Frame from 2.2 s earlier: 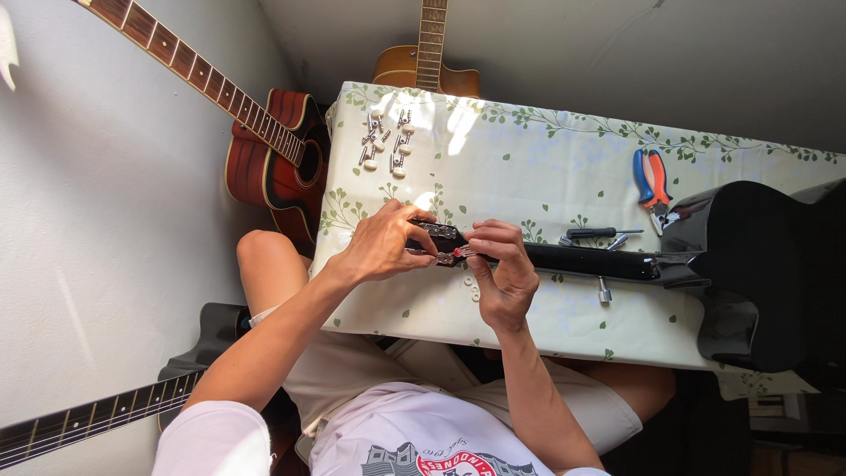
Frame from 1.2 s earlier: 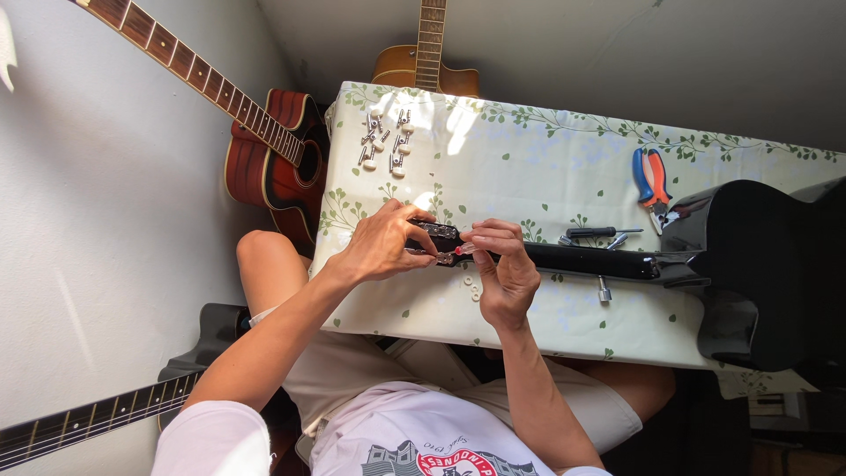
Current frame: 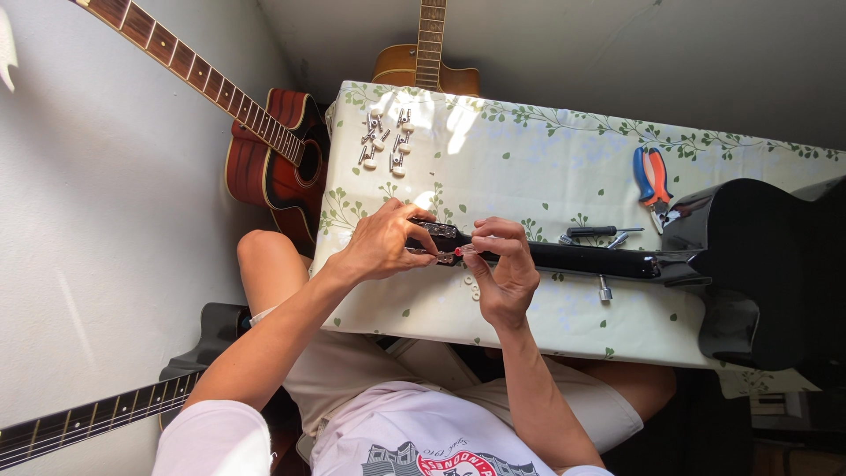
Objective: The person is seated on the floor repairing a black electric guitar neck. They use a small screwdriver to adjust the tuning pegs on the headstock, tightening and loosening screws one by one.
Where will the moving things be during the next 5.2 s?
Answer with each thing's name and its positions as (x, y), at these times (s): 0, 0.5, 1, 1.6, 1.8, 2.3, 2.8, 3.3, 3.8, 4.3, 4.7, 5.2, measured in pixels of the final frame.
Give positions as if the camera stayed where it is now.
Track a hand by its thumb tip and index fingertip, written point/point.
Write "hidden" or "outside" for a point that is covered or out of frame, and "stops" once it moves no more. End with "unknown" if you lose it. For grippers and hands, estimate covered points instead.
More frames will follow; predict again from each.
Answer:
small red-handled screwdriver: (464, 250) (466, 249) (477, 249) (463, 274) (465, 271) (473, 280) (501, 307) (478, 288) (493, 293) (558, 316) (557, 315) (555, 310)
metal tuner mounting plate: (432, 257) (432, 257) (432, 257) (420, 253) (424, 250) (417, 259) (449, 277) (439, 241) (369, 180) (352, 134) (358, 139) (362, 138)
left hand: (430, 261)/(429, 257) (430, 261)/(429, 257) (430, 261)/(429, 257) (431, 261)/(428, 256) (435, 257)/(431, 254) (370, 177)/(362, 174) (357, 153)/(357, 150) (422, 257)/(425, 248) (369, 195)/(370, 190) (353, 134)/(348, 135) stops
right hand: (465, 251)/(474, 241) (466, 255)/(474, 240) (488, 251)/(493, 235) (440, 264)/(436, 252) (444, 263)/(440, 248) (442, 276)/(442, 264) (465, 303)/(468, 292) (444, 275)/(454, 266) (463, 279)/(470, 268) (539, 299)/(541, 301) (537, 297)/(541, 298) (535, 293)/(537, 297)

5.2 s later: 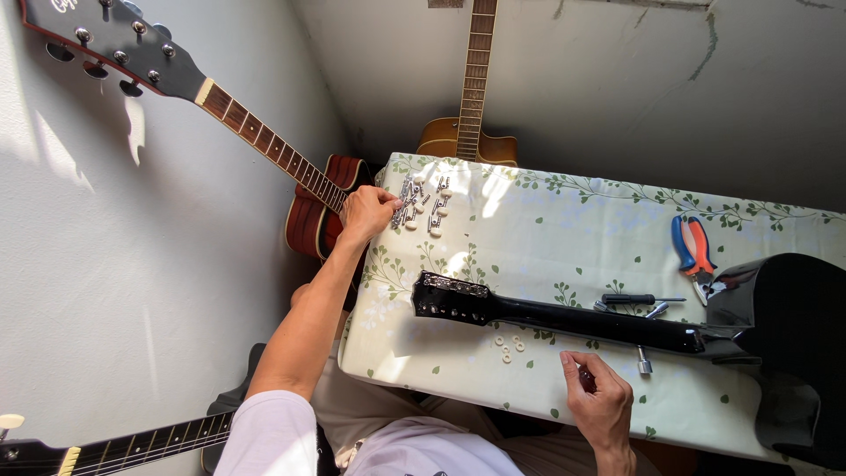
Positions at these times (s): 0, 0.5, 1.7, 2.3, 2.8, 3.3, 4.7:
small red-handled screwdriver: (586, 378) (583, 378) (555, 369) (554, 367) (544, 345) hidden hidden
left hand: (401, 201)/(395, 201) (403, 203)/(396, 203) (445, 286)/(430, 262) (418, 282)/(424, 276) (421, 280)/(417, 300) stops
right hand: (564, 359)/(567, 363) (561, 359)/(564, 361) (539, 352)/(540, 358) (537, 352)/(537, 358) (525, 339)/(520, 327) (509, 255)/(490, 279) (446, 256)/(451, 289)

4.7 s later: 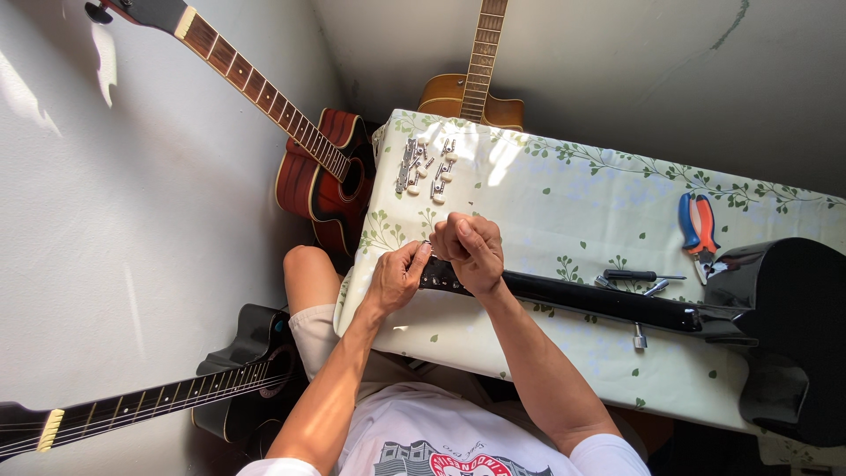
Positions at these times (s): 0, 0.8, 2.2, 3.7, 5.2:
small red-handled screwdriver: hidden (466, 255) (448, 256) (456, 243) (456, 241)
right hand: (459, 221)/(463, 257) (445, 247)/(454, 242) (445, 254)/(447, 245) (463, 244)/(459, 235) (460, 241)/(461, 231)

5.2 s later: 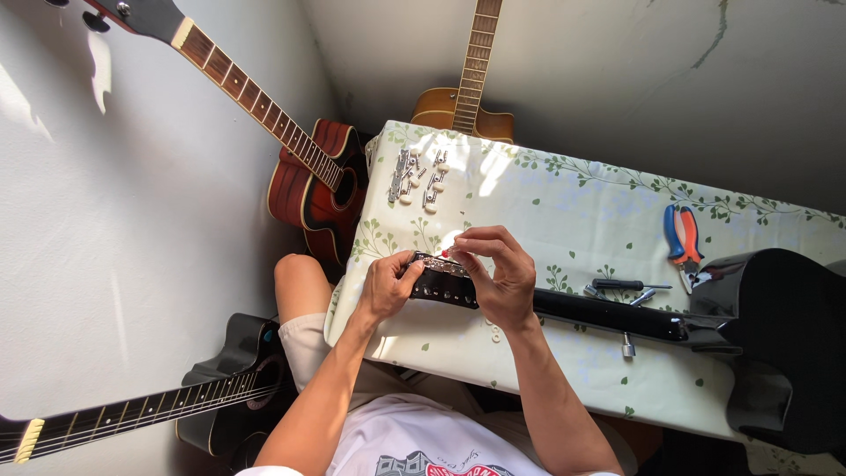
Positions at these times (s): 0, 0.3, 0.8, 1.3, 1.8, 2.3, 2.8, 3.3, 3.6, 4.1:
left hand: (419, 263)/(413, 280) (417, 268)/(410, 273) (420, 267)/(422, 260) (421, 263)/(414, 263) stops

